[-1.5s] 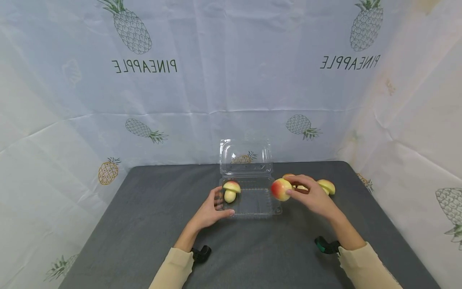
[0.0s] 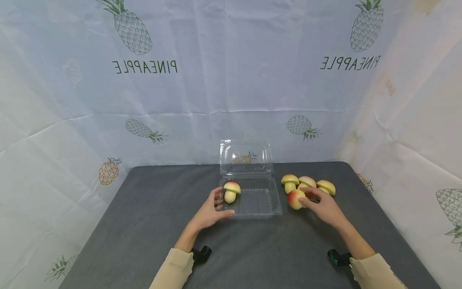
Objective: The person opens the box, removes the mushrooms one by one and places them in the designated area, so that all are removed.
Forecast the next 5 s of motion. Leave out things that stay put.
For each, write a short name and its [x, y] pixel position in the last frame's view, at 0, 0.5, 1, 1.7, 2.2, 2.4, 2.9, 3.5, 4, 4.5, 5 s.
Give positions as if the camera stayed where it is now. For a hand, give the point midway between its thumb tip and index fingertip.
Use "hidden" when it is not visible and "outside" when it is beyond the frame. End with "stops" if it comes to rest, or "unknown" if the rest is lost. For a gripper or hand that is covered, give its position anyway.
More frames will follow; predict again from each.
right hand: [303, 195] [302, 197] [302, 198] [303, 196] [304, 196] [304, 195] [301, 191] [290, 188] [278, 187] [267, 185] [257, 181]

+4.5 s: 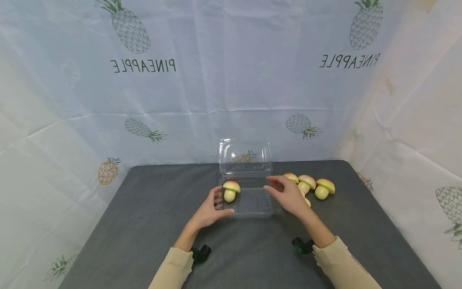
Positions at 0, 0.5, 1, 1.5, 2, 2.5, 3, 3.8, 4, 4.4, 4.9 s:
right hand: [266, 184] [256, 180] [249, 179] [244, 179] [238, 180] [232, 183] [230, 185] [231, 186] [232, 185] [233, 185] [237, 184]

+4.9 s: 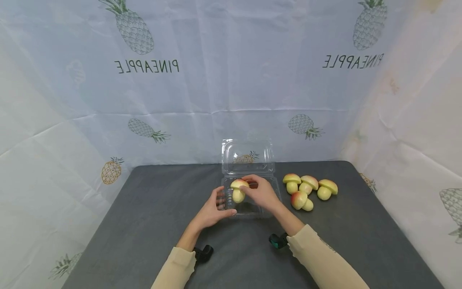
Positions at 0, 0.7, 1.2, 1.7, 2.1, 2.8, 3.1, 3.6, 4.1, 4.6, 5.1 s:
yellow and red toy mushroom: [239, 189] [247, 187] [255, 188] [264, 191] [272, 193] [287, 195] [296, 196] [309, 197] [318, 195] [322, 199] [322, 203]
right hand: [240, 185] [248, 182] [256, 184] [266, 186] [275, 188] [292, 191] [303, 191] [317, 194] [327, 193] [330, 195] [328, 197]

